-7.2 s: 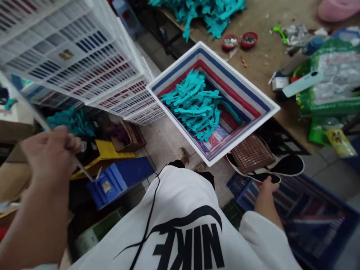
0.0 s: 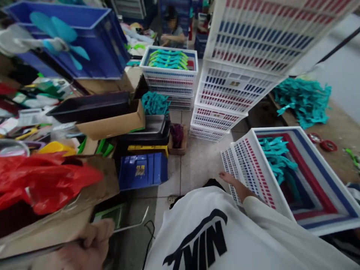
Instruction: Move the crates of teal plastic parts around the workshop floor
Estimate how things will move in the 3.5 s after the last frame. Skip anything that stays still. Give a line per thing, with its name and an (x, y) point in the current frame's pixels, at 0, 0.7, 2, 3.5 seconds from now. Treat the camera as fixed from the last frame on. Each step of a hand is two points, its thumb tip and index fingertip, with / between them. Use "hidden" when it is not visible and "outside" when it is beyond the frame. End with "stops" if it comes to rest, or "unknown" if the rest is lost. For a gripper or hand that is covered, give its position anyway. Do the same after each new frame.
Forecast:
long metal hook with T-handle: (67, 245) (325, 121) (247, 121) (231, 114)
left hand: (69, 242)/(83, 248) (278, 150)/(263, 158) (239, 125)/(235, 129) (185, 161)/(184, 162)
right hand: (219, 176)/(217, 176) (302, 140)/(284, 139) (279, 111)/(279, 113) (238, 108)/(244, 109)

